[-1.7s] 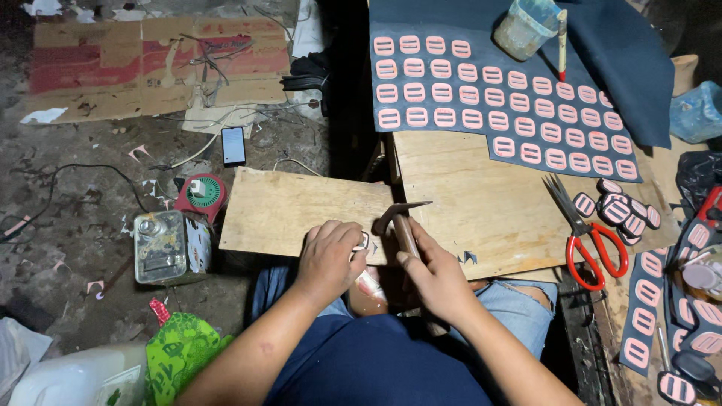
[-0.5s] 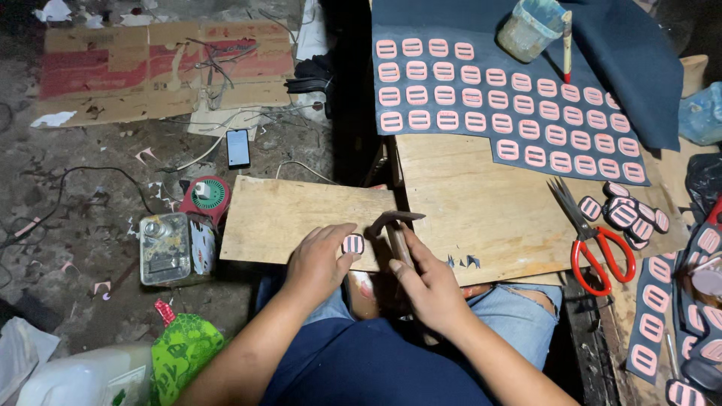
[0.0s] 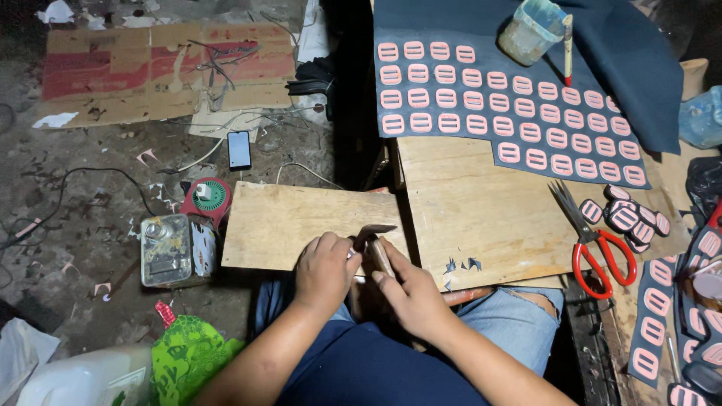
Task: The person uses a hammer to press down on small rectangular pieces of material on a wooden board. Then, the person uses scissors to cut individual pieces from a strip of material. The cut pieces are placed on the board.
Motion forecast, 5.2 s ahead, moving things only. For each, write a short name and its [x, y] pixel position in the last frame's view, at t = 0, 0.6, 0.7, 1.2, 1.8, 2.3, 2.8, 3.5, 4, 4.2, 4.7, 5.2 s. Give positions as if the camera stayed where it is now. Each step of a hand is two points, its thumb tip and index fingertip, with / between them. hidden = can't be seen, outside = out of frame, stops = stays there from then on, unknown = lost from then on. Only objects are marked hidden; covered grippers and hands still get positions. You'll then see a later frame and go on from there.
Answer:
wooden-handled hammer: [380, 258] [444, 250] [460, 255] [498, 257] [503, 261] [515, 258] [487, 267] [484, 229] [486, 232] [492, 242] [492, 242] [487, 237]
rounded black and pink buckle piece: [354, 254] [358, 230] [368, 227] [413, 230] [423, 237] [420, 230] [420, 230] [416, 217] [424, 237] [427, 243] hidden hidden
left hand: [360, 257]/[352, 240] [360, 234]/[360, 224] [368, 230]/[370, 222] [419, 227]/[423, 233] [427, 239]/[428, 227] [424, 234]/[414, 218] [425, 225]/[411, 219] [403, 212]/[403, 213] [414, 235]/[412, 230] [418, 239]/[417, 237] [399, 232]/[398, 224] [369, 206]/[359, 210]
right hand: [381, 275]/[383, 238] [443, 258]/[434, 240] [458, 254]/[446, 246] [495, 254]/[479, 243] [497, 258]/[479, 248] [516, 251]/[499, 237] [489, 258]/[473, 246] [479, 245]/[493, 219] [483, 243]/[496, 225] [458, 254]/[459, 249] [542, 229]/[542, 219] [493, 236]/[501, 227]

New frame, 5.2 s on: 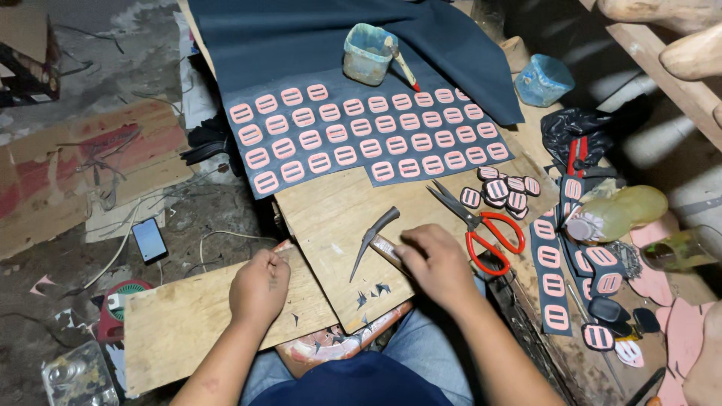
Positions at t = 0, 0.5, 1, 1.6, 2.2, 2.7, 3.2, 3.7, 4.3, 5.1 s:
wooden-handled hammer: [395, 255] [393, 256] [403, 261] [403, 261] [403, 261] [403, 261] [403, 261] [403, 261] [399, 260] [440, 160]
dark strip with pink buckles: [551, 271] [551, 271] [551, 271] [546, 260] [550, 266] [541, 277] [541, 267] [480, 272] [320, 280] [367, 244]
left hand: [284, 261]/[278, 267] [284, 264]/[276, 266] [281, 261]/[272, 266] [278, 261]/[271, 265] [320, 282]/[325, 286] [321, 292]/[323, 294] [327, 295]/[329, 297] [378, 316]/[392, 306] [332, 283]/[328, 257] [354, 265]/[356, 236]
right hand: [402, 251]/[407, 239] [380, 261]/[388, 245] [455, 244]/[462, 236] [533, 274]/[564, 267] [531, 243]/[547, 230] [521, 286]/[555, 270] [523, 282]/[555, 266] [466, 303]/[479, 259] [412, 293]/[421, 258] [455, 188]/[465, 177]

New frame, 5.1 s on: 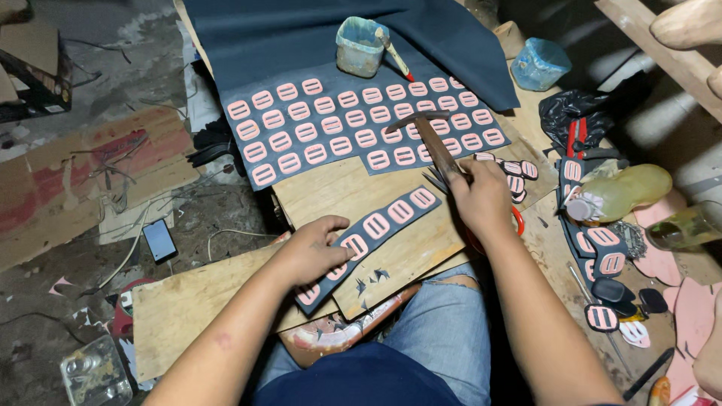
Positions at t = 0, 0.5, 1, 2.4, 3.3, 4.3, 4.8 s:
red-handled scissors: [442, 187] [464, 216] [383, 297] [346, 310] [383, 313] [383, 322] [358, 314]
dark strip with pink buckles: [367, 235] [363, 215] [363, 216] [366, 231] [377, 220] [366, 231] [363, 243]
left hand: [354, 255]/[356, 227] [330, 238]/[321, 209] [303, 261]/[289, 252] [310, 275]/[306, 269] [333, 264]/[298, 253] [318, 273]/[320, 270] [315, 284]/[316, 276]
right hand: [453, 176]/[463, 165] [488, 242]/[497, 217] [405, 333]/[394, 309] [364, 325]/[374, 337] [405, 336]/[394, 335] [406, 349]/[412, 355] [375, 334]/[378, 345]

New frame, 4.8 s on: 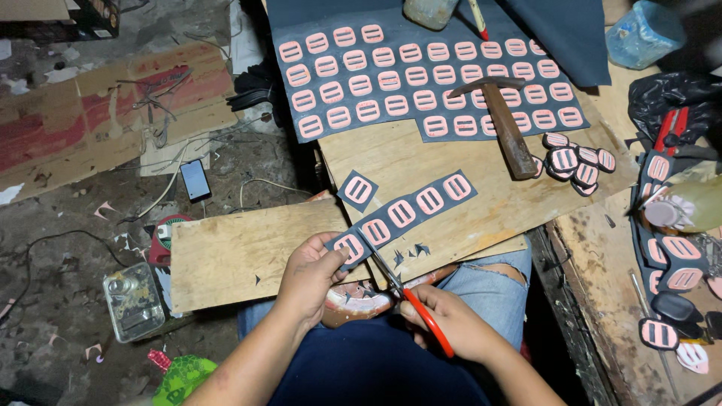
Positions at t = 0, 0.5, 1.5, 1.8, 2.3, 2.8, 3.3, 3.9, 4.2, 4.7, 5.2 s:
red-handled scissors: [399, 289] [395, 286] [403, 287] [399, 281] [420, 276] [423, 283] [424, 300] [406, 292] [401, 287] [401, 288] [408, 288]
dark strip with pink buckles: [403, 213] [405, 217] [423, 210] [423, 210] [423, 210] [416, 217] [399, 223] [398, 228] [398, 229] [398, 229] [422, 222]
dark square with pink buckle: hidden hidden [362, 242] [365, 254] [379, 192] [371, 190] stops
left hand: [347, 248]/[349, 240] [351, 254]/[353, 248] [354, 246]/[353, 232] [355, 258]/[353, 242] [365, 210]/[351, 186] [367, 263]/[360, 241] [348, 242]/[344, 247] [358, 248]/[353, 237] [358, 249]/[351, 239] [358, 252]/[352, 241] [360, 197]/[346, 174]
right hand: [402, 306]/[402, 317] [397, 305]/[399, 316] [410, 301]/[405, 308] [406, 296]/[400, 303] [427, 290]/[414, 294] [426, 306]/[419, 301] [430, 324]/[425, 324] [410, 309]/[406, 316] [403, 306]/[404, 310] [407, 305]/[409, 315] [415, 306]/[419, 315]

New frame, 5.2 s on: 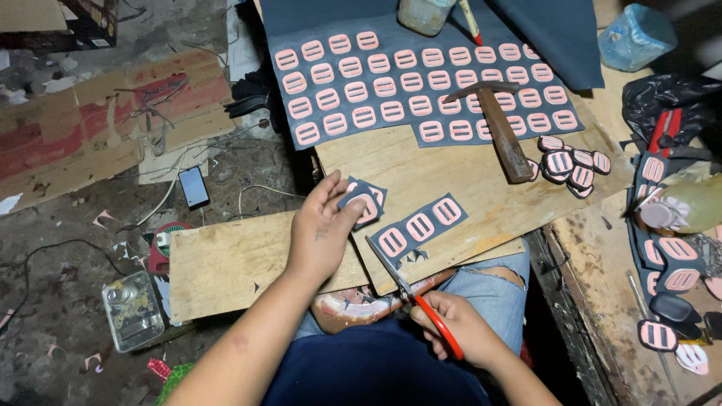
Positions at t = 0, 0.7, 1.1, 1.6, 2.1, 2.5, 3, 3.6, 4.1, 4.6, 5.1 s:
red-handled scissors: [407, 292] [410, 317] [402, 294] [399, 295] [402, 294] [403, 298] [403, 318] [397, 296] stops
dark strip with pink buckles: [420, 227] [380, 230] [381, 243] [384, 246] [395, 237] [398, 238] [360, 242] [367, 256] [369, 256] [384, 246] [384, 246]
dark square with pink buckle: hidden hidden hidden hidden [356, 266] [371, 196] [371, 196] [371, 196] [371, 196] [371, 196] hidden
dark square with pink buckle: hidden hidden hidden hidden hidden hidden hidden hidden hidden [355, 265] [377, 201]
left hand: [357, 203]/[344, 180] [350, 238]/[352, 228] [349, 251]/[350, 231] [352, 257]/[352, 239] [350, 257]/[349, 240] [356, 197]/[344, 190] [342, 241]/[344, 234] [347, 256]/[349, 245] [350, 255]/[350, 247] [349, 254]/[347, 246] [365, 215]/[353, 209]
right hand: [415, 311]/[418, 320] [422, 346]/[430, 344] [409, 312]/[403, 317] [405, 312]/[401, 319] [409, 314]/[416, 323] [409, 318]/[418, 327] [418, 350]/[426, 343] [402, 314]/[402, 321] [402, 317]/[398, 321] [407, 317]/[414, 325] [407, 323]/[424, 330]

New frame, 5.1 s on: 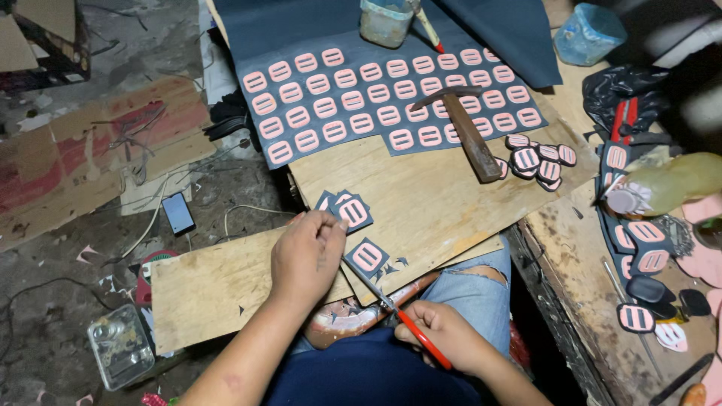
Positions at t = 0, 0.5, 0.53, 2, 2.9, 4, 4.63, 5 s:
red-handled scissors: [389, 304] [394, 331] [399, 331] [400, 302] [416, 311] [404, 309] [409, 301] [402, 305]
dark strip with pink buckles: [367, 257] [367, 259] [367, 259] [364, 274] [355, 273] [362, 289] [360, 279] [363, 283]
left hand: [345, 227]/[333, 222] [352, 252]/[348, 241] [355, 255]/[351, 242] [369, 273]/[373, 266] [364, 276]/[362, 260] [369, 288]/[375, 282] [364, 276]/[368, 265] [368, 280]/[375, 273]
right hand: [397, 331]/[415, 336] [404, 364]/[424, 349] [412, 365]/[428, 349] [401, 328]/[388, 308] [420, 334]/[416, 328] [407, 333]/[396, 322] [412, 327]/[401, 312] [404, 327]/[392, 315]

